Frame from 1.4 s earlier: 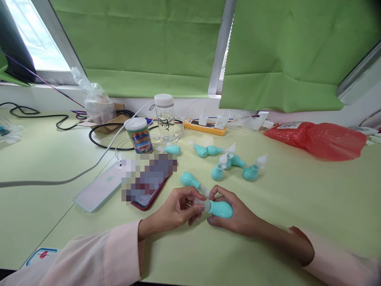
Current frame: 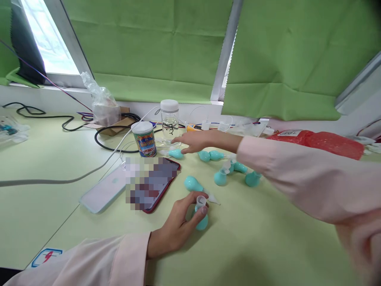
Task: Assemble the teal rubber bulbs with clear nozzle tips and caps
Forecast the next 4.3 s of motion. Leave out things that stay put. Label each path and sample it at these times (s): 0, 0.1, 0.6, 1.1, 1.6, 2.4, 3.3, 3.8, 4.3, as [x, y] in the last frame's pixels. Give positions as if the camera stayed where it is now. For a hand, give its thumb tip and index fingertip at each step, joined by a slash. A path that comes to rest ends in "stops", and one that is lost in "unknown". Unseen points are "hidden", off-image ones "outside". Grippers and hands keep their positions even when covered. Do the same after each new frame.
teal rubber bulb with clear neck: [202, 217] [201, 217] [202, 218] [202, 218] [200, 216] [188, 204] [197, 210] [199, 216] [199, 214]
teal rubber bulb with clear neck: [176, 154] [174, 152] [193, 161] [190, 166] stops
teal rubber bulb with nozzle: [204, 156] [204, 156] [204, 156] [202, 155] [192, 156] stops
translucent white nozzle tip: [163, 153] hidden hidden hidden hidden hidden [216, 219] [223, 216] [221, 211]
left hand: [205, 206]/[209, 203] [206, 208]/[209, 204] [207, 209]/[210, 203] [207, 212]/[211, 204] [201, 202]/[205, 194] [192, 193]/[195, 190] [209, 214]/[210, 205] [215, 223]/[215, 209] [214, 220]/[214, 206]
right hand: [184, 154]/[173, 145] [176, 157]/[169, 150] [195, 159]/[194, 154] [211, 159]/[209, 152] [208, 159]/[205, 151] [186, 153]/[171, 154] [222, 226]/[210, 217] [222, 221]/[217, 215] [220, 217]/[213, 210]

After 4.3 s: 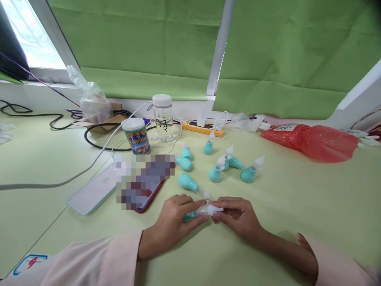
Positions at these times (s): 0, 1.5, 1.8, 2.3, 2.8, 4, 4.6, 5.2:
teal rubber bulb with clear neck: [192, 214] [187, 210] [184, 200] [183, 185] [197, 148] [200, 158] stops
teal rubber bulb with nozzle: [188, 182] [188, 182] [188, 182] [205, 191] [219, 141] [217, 158] stops
teal rubber bulb with nozzle: [215, 174] [215, 174] [215, 174] [215, 174] [215, 174] [218, 168] [192, 119] [195, 147]
teal rubber bulb with nozzle: [224, 164] [224, 164] [224, 164] [224, 164] [224, 164] [226, 152] [227, 154] [222, 152]
translucent white nozzle tip: [214, 210] [205, 200] [186, 183] [192, 179] [201, 143] [203, 146] stops
left hand: [207, 219]/[208, 205] [203, 210]/[200, 200] [189, 195]/[193, 193] [193, 186]/[196, 174] [201, 151]/[203, 142] [223, 169]/[221, 157] [191, 125]/[195, 112] [201, 137]/[199, 134]
right hand: [213, 215]/[206, 208] [209, 209]/[204, 203] [207, 205]/[202, 190] [221, 180]/[218, 181] [226, 121]/[227, 127] [229, 140]/[230, 141] [228, 145]/[226, 142] [228, 145]/[223, 131]

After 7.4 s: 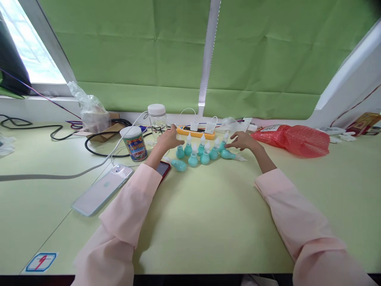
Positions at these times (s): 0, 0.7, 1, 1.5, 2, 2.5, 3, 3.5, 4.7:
teal rubber bulb with clear neck: [179, 165] [182, 172] [183, 176] [186, 182] [183, 182] [184, 173] [185, 166] [181, 167] [181, 175]
teal rubber bulb with nozzle: [227, 154] [227, 154] [228, 153] [236, 146] [230, 151] [224, 157] stops
translucent white nozzle tip: hidden hidden hidden [180, 176] [179, 179] [185, 156] [184, 155] [177, 154] [172, 165]
left hand: [184, 142]/[177, 130] [190, 170]/[189, 165] [183, 172]/[190, 173] [192, 194]/[189, 196] [192, 193]/[186, 187] [186, 176]/[188, 169] [193, 178]/[193, 168] [191, 184]/[188, 170] [187, 188]/[189, 175]
right hand: [225, 147]/[230, 141] [233, 160]/[231, 153] [233, 157]/[230, 152] [243, 148]/[241, 148] [233, 149]/[233, 146] [224, 156]/[226, 153] [225, 155]/[226, 153] [229, 144]/[237, 136] [186, 164]/[187, 154]

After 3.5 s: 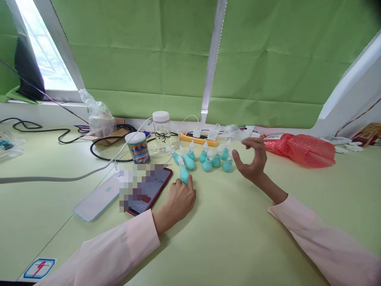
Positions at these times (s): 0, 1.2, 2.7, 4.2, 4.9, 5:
teal rubber bulb with clear neck: [184, 174] [184, 181] [191, 178] [211, 176] [214, 204] [215, 207]
teal rubber bulb with nozzle: [177, 158] [177, 158] [172, 163] [184, 159] stops
translucent white nozzle tip: hidden [191, 158] hidden [197, 153] stops
translucent white nozzle tip: [180, 160] [175, 171] [193, 165] [215, 164] [199, 196] [199, 200]
left hand: [193, 191]/[190, 177] [189, 196]/[191, 182] [171, 159]/[171, 151] [186, 161]/[182, 144] [204, 196]/[199, 207] [203, 196]/[196, 211]
right hand: [232, 152]/[240, 144] [189, 171]/[190, 161] [188, 169]/[195, 172] [209, 173]/[215, 171] [207, 205]/[202, 200] [208, 208]/[204, 203]

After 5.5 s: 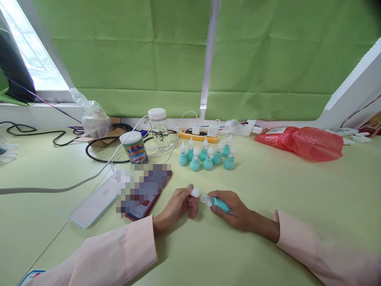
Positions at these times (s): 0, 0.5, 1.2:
teal rubber bulb with clear neck: [220, 204] [219, 197] [215, 210]
left hand: [196, 184]/[196, 205] [199, 202]/[201, 194] [203, 199]/[205, 203]
right hand: [212, 208]/[206, 202] [209, 197]/[208, 194] [208, 203]/[206, 205]

